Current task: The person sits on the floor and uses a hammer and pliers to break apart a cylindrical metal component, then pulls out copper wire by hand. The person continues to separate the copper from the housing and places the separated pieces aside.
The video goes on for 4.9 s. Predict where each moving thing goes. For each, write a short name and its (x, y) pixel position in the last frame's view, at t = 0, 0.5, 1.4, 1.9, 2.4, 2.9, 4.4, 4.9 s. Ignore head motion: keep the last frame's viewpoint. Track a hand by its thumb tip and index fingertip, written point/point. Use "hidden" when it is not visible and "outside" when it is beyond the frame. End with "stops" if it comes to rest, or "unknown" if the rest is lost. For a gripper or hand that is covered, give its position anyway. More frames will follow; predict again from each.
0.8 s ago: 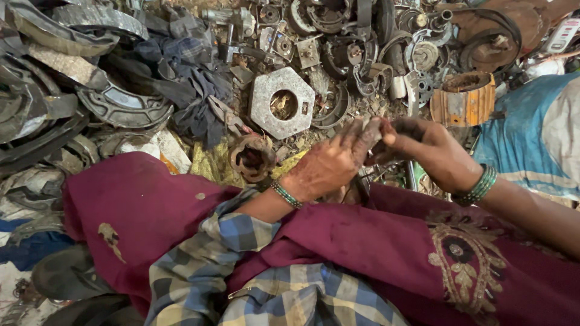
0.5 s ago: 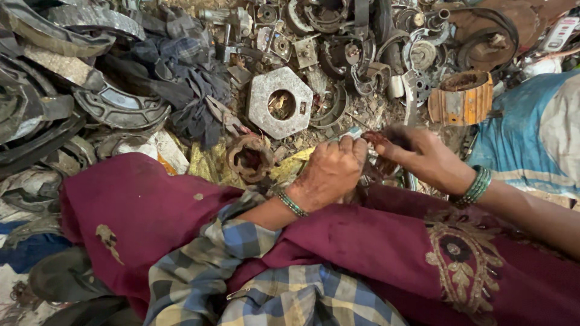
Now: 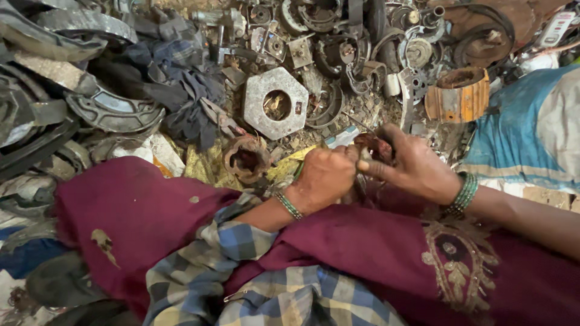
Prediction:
copper wire coil with white insulation: (372, 156) (387, 164) (379, 143) (378, 144) (379, 153) (378, 151) (376, 157) (359, 140)
left hand: (355, 161)/(349, 158) (375, 177)/(368, 170) (369, 165)/(366, 127) (375, 177)/(372, 135) (357, 154)/(360, 142) (358, 166)/(363, 146) (363, 183)/(367, 121) (362, 148)/(345, 124)
right hand: (364, 166)/(378, 134) (392, 173)/(371, 150) (388, 155)/(379, 128) (388, 151)/(380, 126) (391, 154)/(380, 133) (400, 124)/(367, 143) (391, 151)/(374, 137) (373, 166)/(374, 134)

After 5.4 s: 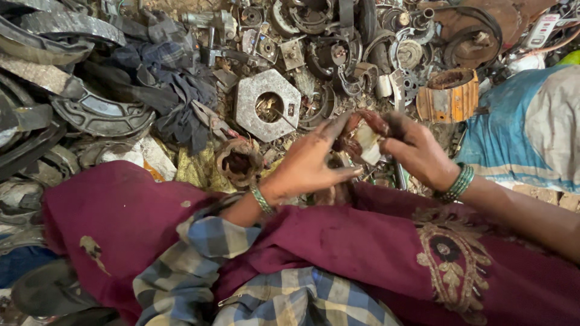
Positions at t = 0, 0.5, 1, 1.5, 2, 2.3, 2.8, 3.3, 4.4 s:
copper wire coil with white insulation: (362, 139) (353, 148) (359, 157) (353, 154) (353, 155) (354, 147) (315, 120) (278, 111) (275, 110)
left hand: (360, 172)/(350, 110) (348, 145)/(341, 129) (358, 161)/(352, 139) (366, 175)/(347, 127) (365, 183)/(346, 116) (356, 175)/(343, 113) (323, 134)/(308, 107) (279, 121)/(261, 98) (275, 118)/(255, 97)
right hand: (381, 145)/(374, 123) (372, 153)/(368, 133) (368, 156)/(356, 150) (355, 161)/(364, 149) (351, 164)/(362, 148) (354, 155)/(362, 143) (376, 135)/(369, 130) (390, 157)/(390, 150) (365, 170)/(364, 159)

